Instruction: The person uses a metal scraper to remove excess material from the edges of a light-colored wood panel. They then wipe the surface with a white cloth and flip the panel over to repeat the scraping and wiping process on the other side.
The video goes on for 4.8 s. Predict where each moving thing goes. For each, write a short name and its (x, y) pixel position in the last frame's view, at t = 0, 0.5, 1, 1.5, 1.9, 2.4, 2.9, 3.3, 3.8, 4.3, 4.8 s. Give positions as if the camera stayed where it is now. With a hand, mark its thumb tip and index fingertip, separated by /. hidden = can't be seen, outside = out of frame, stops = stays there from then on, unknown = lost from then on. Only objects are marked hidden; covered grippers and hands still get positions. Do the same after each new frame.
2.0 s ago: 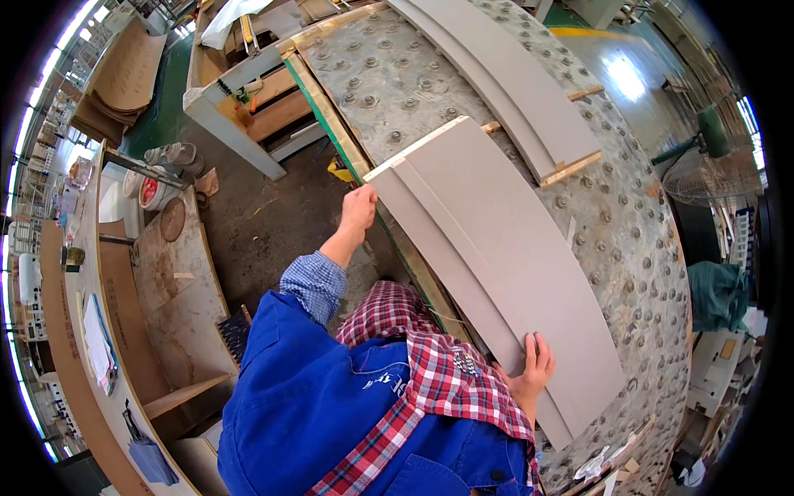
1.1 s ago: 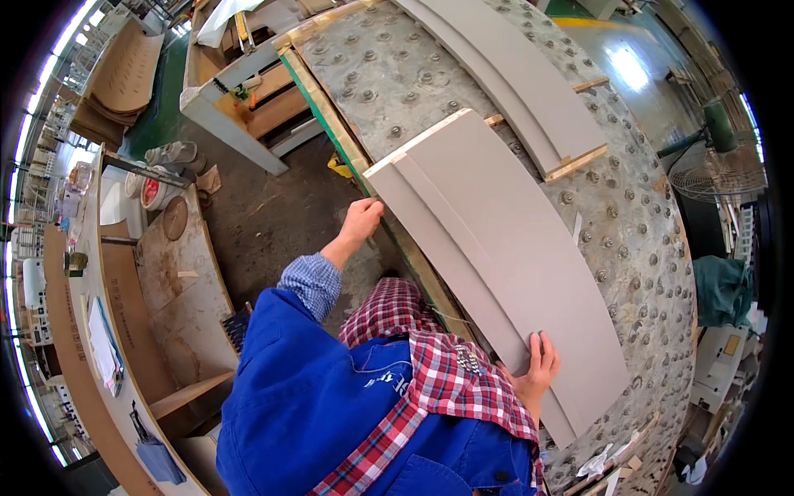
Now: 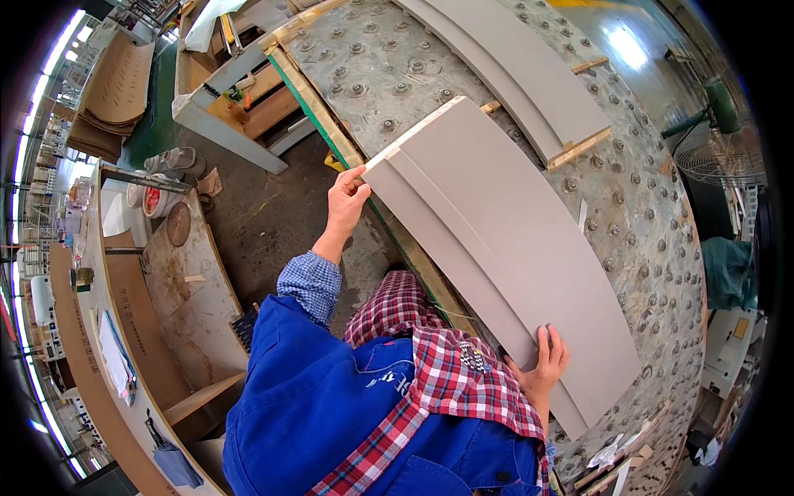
long light grey wood panel: (514, 248) (514, 248) (515, 248) (514, 249) (515, 249) (514, 248) (514, 257) (525, 262) (530, 266) (543, 286) (548, 312)
left hand: (367, 186)/(364, 167) (370, 189)/(365, 167) (373, 189)/(366, 167) (369, 185)/(365, 166) (373, 191)/(366, 167) (373, 187)/(366, 165) (363, 178)/(356, 156) (366, 185)/(348, 162) (425, 270)/(443, 248) (466, 331)/(480, 324) (447, 288)/(494, 256)

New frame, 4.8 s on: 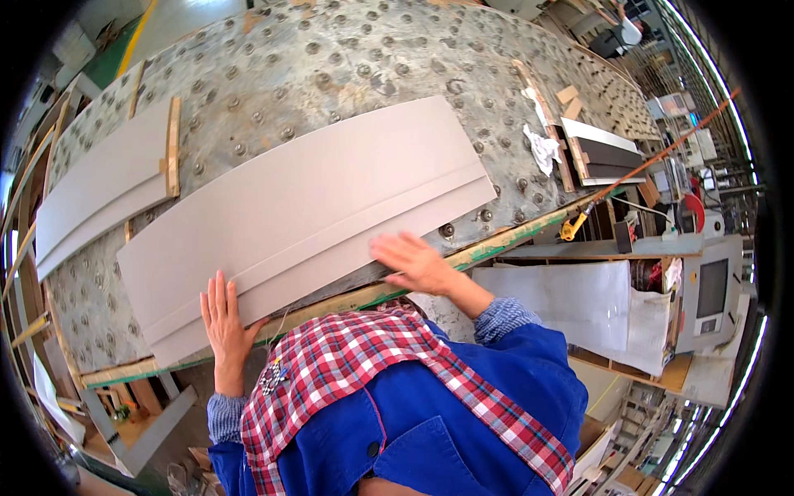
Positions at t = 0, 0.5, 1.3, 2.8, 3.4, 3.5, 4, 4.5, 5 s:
long light grey wood panel: (316, 217) (319, 212) (322, 227) (242, 179) (242, 139) (241, 141) (266, 134) (260, 137) (217, 154)
thin flat metal scraper strip: (224, 166) (224, 166) (224, 166) (224, 166) (224, 166) (224, 166) (391, 202) (389, 196) (312, 63)
left hand: (263, 321)/(231, 280) (257, 318)/(230, 279) (238, 347)/(229, 304) (162, 249)/(132, 235) (141, 172)/(110, 187) (137, 176)/(107, 195) (136, 178)/(105, 193) (135, 177)/(108, 187) (145, 175)/(113, 194)
right hand: (390, 279)/(375, 250) (492, 208)/(504, 187) (490, 204)/(510, 178) (493, 108)/(475, 73) (473, 59)/(448, 29) (468, 58)/(440, 27) (414, 185)/(412, 175) (417, 194)/(418, 187) (344, 38)/(343, 25)

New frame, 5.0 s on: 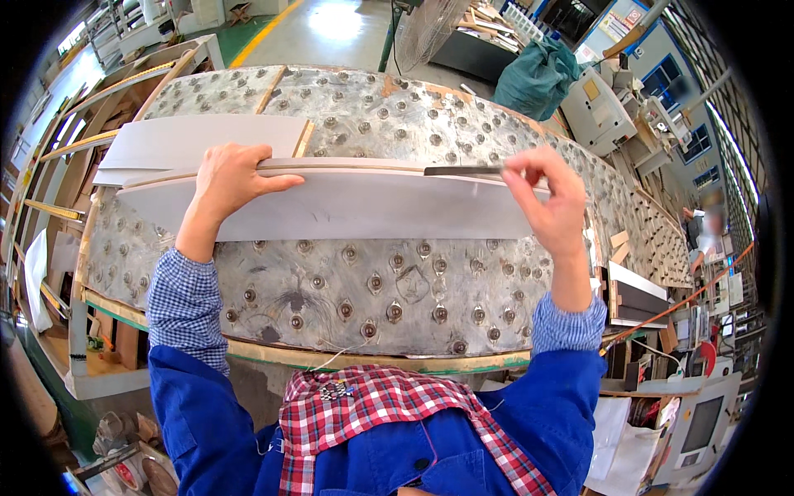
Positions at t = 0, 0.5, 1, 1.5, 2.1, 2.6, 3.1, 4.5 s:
long light grey wood panel: (366, 201) (358, 199) (356, 198) (359, 200) (361, 199) (313, 203) (333, 210) (372, 203)
thin flat metal scraper strip: (465, 171) (400, 137) (403, 141) (410, 142) (410, 138) (335, 261) (419, 296) (440, 178)
left hand: (297, 179)/(253, 173) (304, 172)/(263, 164) (304, 173)/(261, 165) (303, 176)/(261, 167) (304, 177)/(266, 164) (321, 180)/(278, 162) (309, 195)/(267, 170) (303, 193)/(261, 174)
right hand: (509, 174)/(513, 166) (440, 119)/(434, 108) (431, 118)/(431, 110) (440, 114)/(438, 106) (438, 117)/(437, 105) (501, 175)/(503, 166) (449, 297)/(441, 291) (453, 182)/(452, 178)

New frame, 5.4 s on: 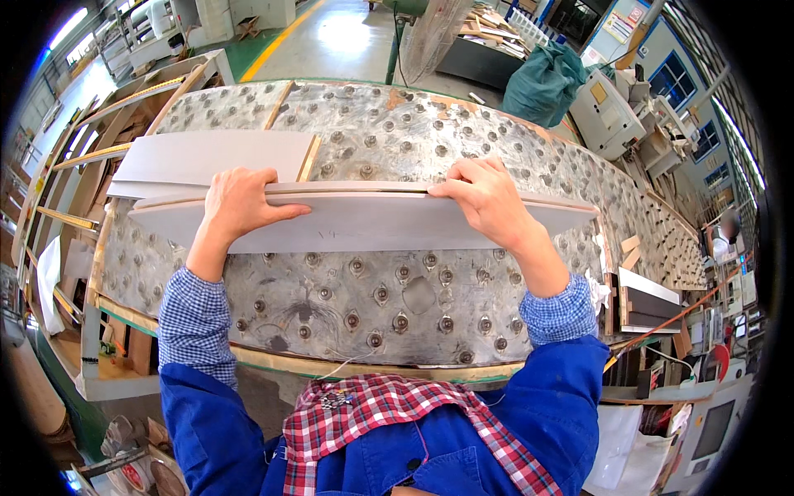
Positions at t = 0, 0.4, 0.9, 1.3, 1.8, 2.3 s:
long light grey wood panel: (370, 217) (369, 217) (369, 216) (368, 215) (365, 217) (412, 216)
left hand: (306, 208)/(265, 192) (306, 208)/(265, 191) (305, 206)/(264, 189) (306, 204)/(264, 190) (302, 206)/(261, 188) (284, 195)/(256, 174)
right hand: (458, 193)/(440, 191) (459, 195)/(440, 194) (435, 199)/(430, 186) (435, 197)/(430, 190) (426, 186)/(430, 187) (433, 174)/(441, 172)

